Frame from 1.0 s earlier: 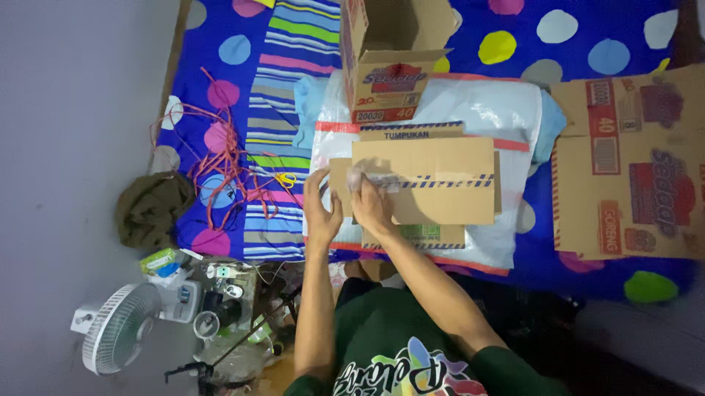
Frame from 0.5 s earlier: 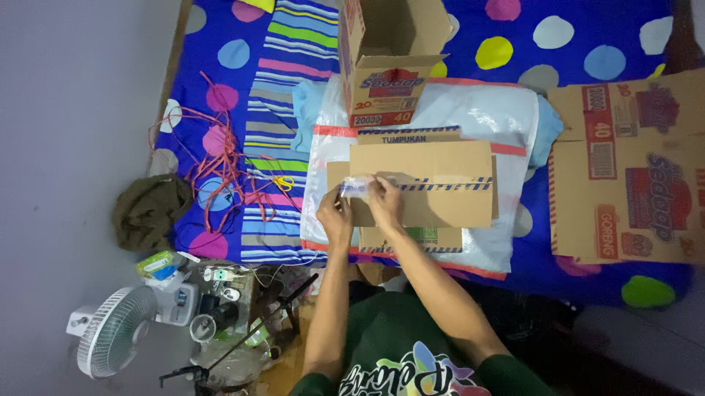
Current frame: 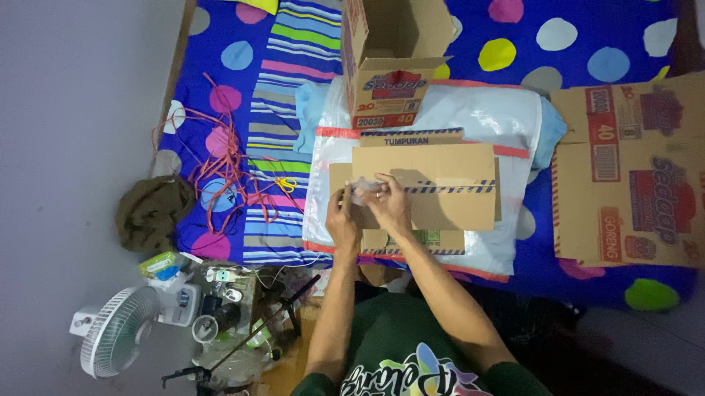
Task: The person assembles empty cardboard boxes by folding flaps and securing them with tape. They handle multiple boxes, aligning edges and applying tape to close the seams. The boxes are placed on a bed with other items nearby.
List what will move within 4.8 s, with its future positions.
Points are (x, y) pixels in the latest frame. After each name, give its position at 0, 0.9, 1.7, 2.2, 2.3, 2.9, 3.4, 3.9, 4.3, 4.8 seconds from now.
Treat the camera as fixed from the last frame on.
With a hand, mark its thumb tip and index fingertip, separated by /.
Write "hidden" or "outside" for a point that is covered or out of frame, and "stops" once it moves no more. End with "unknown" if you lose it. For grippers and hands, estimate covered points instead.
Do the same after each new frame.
clear adhesive tape: (362, 191) (376, 186) (375, 189) (374, 188) (375, 189) (367, 190) (368, 190) (408, 182) (406, 186) (377, 188)
left hand: (352, 203)/(350, 181) (359, 198)/(356, 181) (362, 203)/(352, 190) (359, 193)/(349, 190) (357, 191)/(351, 188) (380, 197)/(366, 190) (364, 194)/(357, 183) (358, 189)/(349, 181) (419, 208)/(395, 177) (386, 189)/(390, 189)
right hand: (353, 188)/(372, 170) (390, 180)/(401, 175) (393, 186)/(408, 176) (394, 191)/(398, 182) (393, 192)/(397, 183) (371, 191)/(379, 181) (368, 183)/(369, 179) (424, 169)/(422, 167) (429, 175)/(426, 169) (408, 195)/(404, 178)

